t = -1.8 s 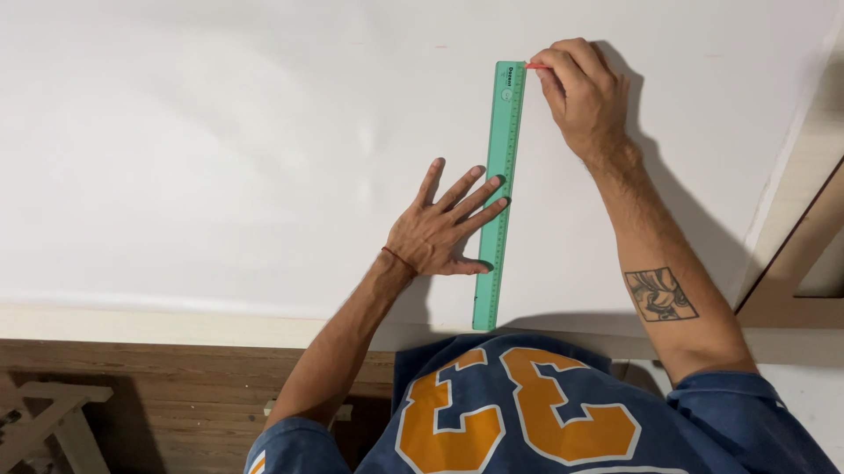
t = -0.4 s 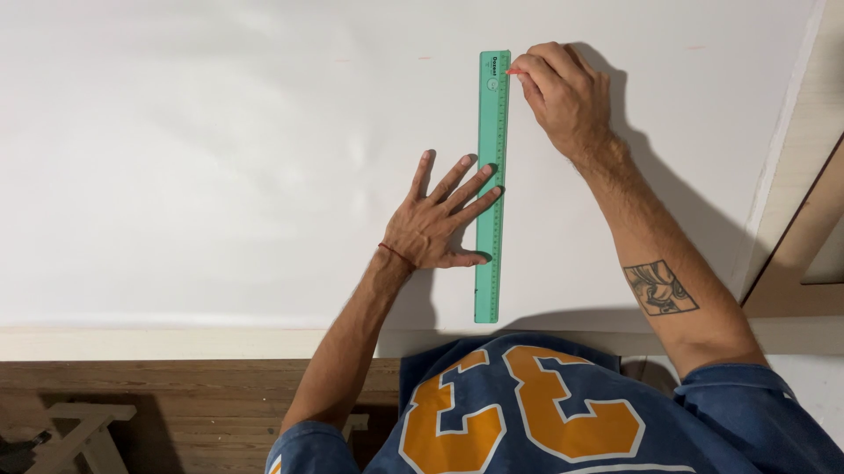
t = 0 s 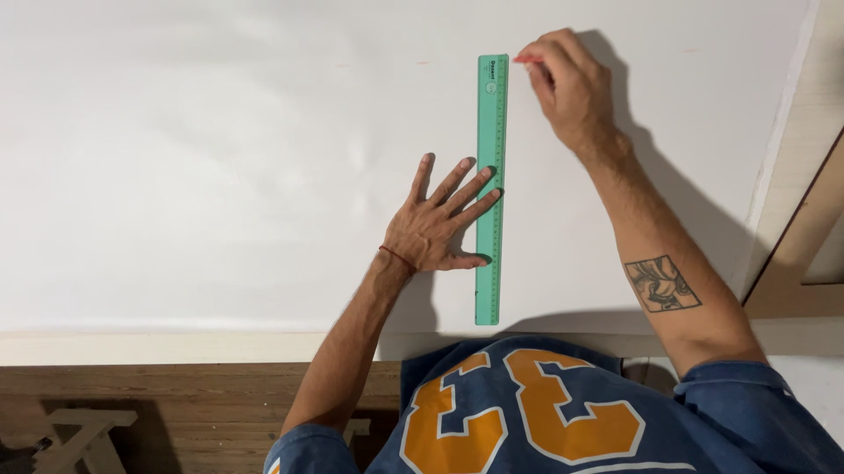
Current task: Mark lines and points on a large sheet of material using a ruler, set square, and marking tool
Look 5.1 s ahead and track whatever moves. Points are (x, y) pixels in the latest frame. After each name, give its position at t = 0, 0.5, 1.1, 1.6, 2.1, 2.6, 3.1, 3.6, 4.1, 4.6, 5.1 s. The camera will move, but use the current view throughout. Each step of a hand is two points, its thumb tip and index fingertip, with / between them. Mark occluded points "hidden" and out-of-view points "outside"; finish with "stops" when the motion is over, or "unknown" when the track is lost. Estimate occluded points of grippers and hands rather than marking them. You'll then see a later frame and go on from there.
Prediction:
green plastic ruler: (489, 190) (488, 188) (489, 190) (485, 192) (474, 200) (388, 243) (362, 257) (242, 230) (264, 219) (259, 225) (259, 217)
red tailor's chalk: (526, 59) (554, 37) (515, 59) (511, 60) (716, 81) (699, 151) (624, 191) (492, 235) (450, 264) (443, 262) (403, 220)
left hand: (492, 266)/(500, 191) (492, 266)/(499, 191) (492, 267)/(499, 192) (491, 266)/(496, 191) (487, 269)/(483, 196) (418, 295)/(387, 229) (396, 306)/(362, 244) (267, 287)/(252, 219) (282, 286)/(269, 213) (273, 294)/(271, 213) (274, 290)/(270, 213)
right hand: (524, 58)/(521, 56) (559, 38)/(548, 34) (524, 54)/(514, 57) (522, 52)/(513, 57) (717, 79)/(719, 80) (698, 159)/(704, 153) (616, 192)/(618, 184) (495, 240)/(500, 233) (451, 268)/(455, 264) (445, 271)/(446, 263) (399, 220)/(409, 215)

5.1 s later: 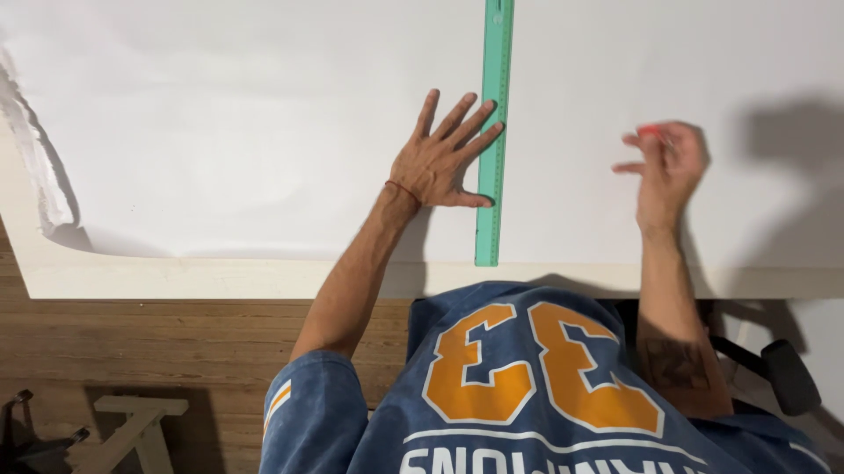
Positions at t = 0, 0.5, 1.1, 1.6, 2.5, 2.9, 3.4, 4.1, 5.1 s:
green plastic ruler: (493, 128) (490, 130) (488, 124) (488, 125) (487, 125) (487, 123) (488, 123) (489, 125) (489, 111)
red tailor's chalk: (650, 132) outside outside outside outside outside outside outside outside
right hand: (647, 132)/(658, 127) outside stops

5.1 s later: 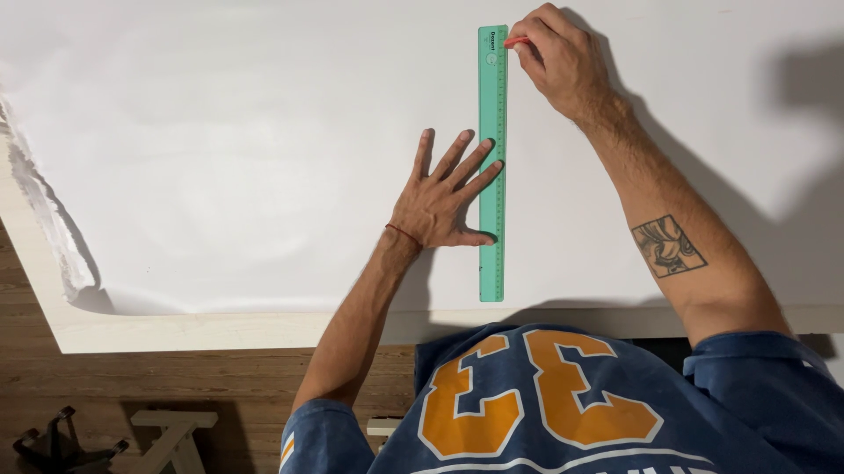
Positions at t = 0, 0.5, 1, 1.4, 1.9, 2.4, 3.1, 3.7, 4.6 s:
green plastic ruler: (492, 163) (493, 164) (478, 177) (479, 178) (479, 176) (477, 178) (365, 220) (373, 209) (369, 199)
red tailor's chalk: (517, 41) (528, 21) (514, 26) (516, 28) (520, 24) (505, 27) (514, 255) (548, 228) (544, 223)
left hand: (501, 245)/(502, 162) (501, 247)/(503, 163) (495, 253)/(487, 173) (497, 255)/(488, 173) (495, 255)/(486, 173) (493, 254)/(487, 172) (387, 277)/(375, 203) (382, 266)/(379, 192) (378, 266)/(378, 187)
right hand: (522, 40)/(515, 43) (533, 23)/(521, 27) (522, 26)/(515, 30) (526, 28)/(520, 28) (529, 28)/(519, 26) (522, 27)/(511, 31) (515, 258)/(508, 254) (548, 227)/(550, 226) (545, 228)/(546, 230)

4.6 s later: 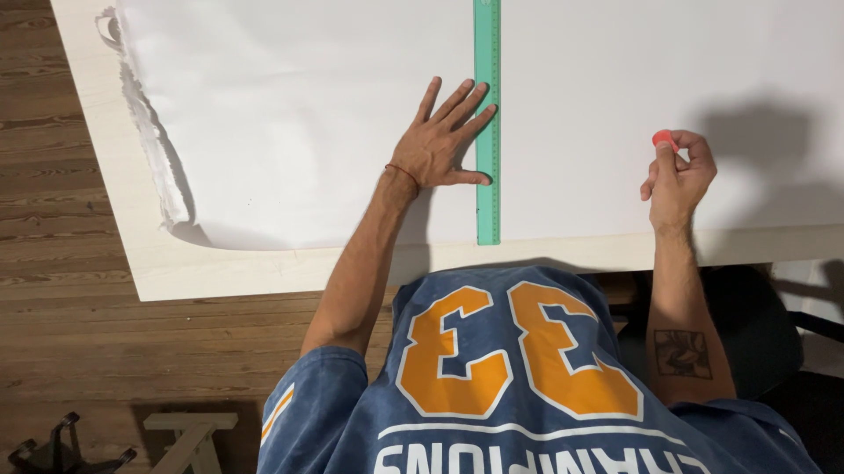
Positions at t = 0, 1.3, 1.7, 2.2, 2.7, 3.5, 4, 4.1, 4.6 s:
green plastic ruler: (488, 116) (480, 107) (480, 107) (479, 108) (479, 101) (479, 97) (474, 100) stops
red tailor's chalk: (663, 138) outside outside outside outside outside outside stops
left hand: (493, 187)/(496, 105) (490, 188)/(489, 106) (489, 189)/(488, 107) (488, 189)/(487, 106) (487, 182)/(487, 99) (487, 177)/(486, 94) (486, 179)/(479, 98) stops
right hand: (665, 143)/(665, 145) outside outside outside outside outside outside stops

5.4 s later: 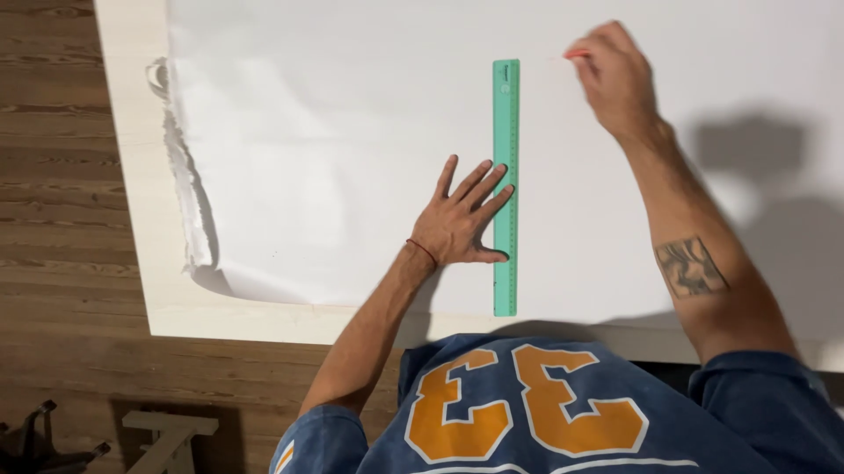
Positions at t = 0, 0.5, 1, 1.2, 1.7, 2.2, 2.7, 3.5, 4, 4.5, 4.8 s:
green plastic ruler: (505, 188) (466, 215) (402, 215) (401, 210) (377, 202) (376, 200) (375, 196) stops
red tailor's chalk: (575, 54) (702, 192) (573, 253) (546, 253) (551, 253) (549, 254) (519, 206) (405, 71) stops
left hand: (510, 263)/(512, 186) (470, 280)/(473, 208) (407, 287)/(412, 208) (401, 285)/(410, 205) (375, 276)/(387, 194) (374, 269)/(386, 196) (375, 268)/(387, 196) (372, 268)/(381, 199) stops
right hand: (580, 58)/(569, 55) (701, 193)/(701, 193) (573, 253)/(574, 248) (546, 256)/(548, 254) (549, 255)/(551, 252) (547, 257)/(548, 256) (509, 208)/(515, 205) (403, 70)/(397, 70) stops

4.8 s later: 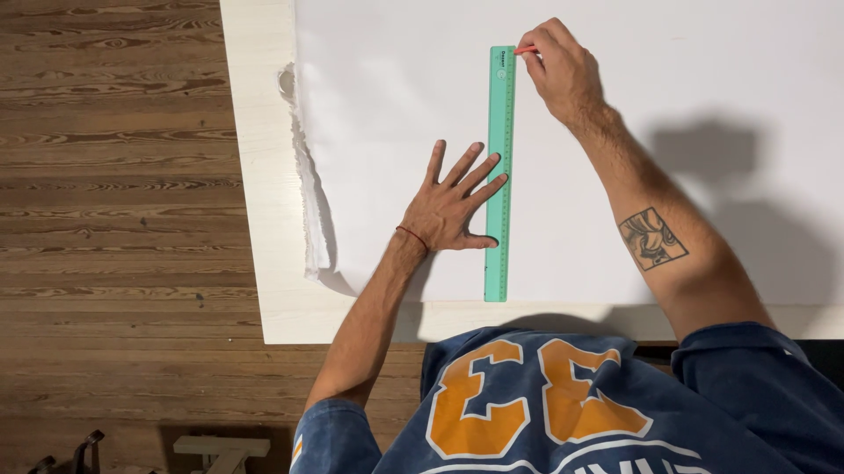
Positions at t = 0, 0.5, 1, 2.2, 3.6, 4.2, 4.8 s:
green plastic ruler: (498, 174) (500, 167) (500, 167) (485, 176) (486, 179) (427, 199) (383, 197)
red tailor's chalk: (526, 50) (527, 51) (525, 51) (518, 37) (513, 40) (634, 189) (538, 249)
left hand: (502, 248)/(509, 176) (502, 241)/(509, 168) (502, 241)/(509, 167) (495, 249)/(493, 176) (495, 248)/(494, 175) (441, 261)/(435, 190) (392, 260)/(393, 190)
right hand: (530, 51)/(522, 52) (530, 52)/(522, 53) (530, 52)/(524, 54) (526, 38)/(518, 39) (525, 37)/(518, 37) (630, 191)/(629, 187) (536, 252)/(543, 244)

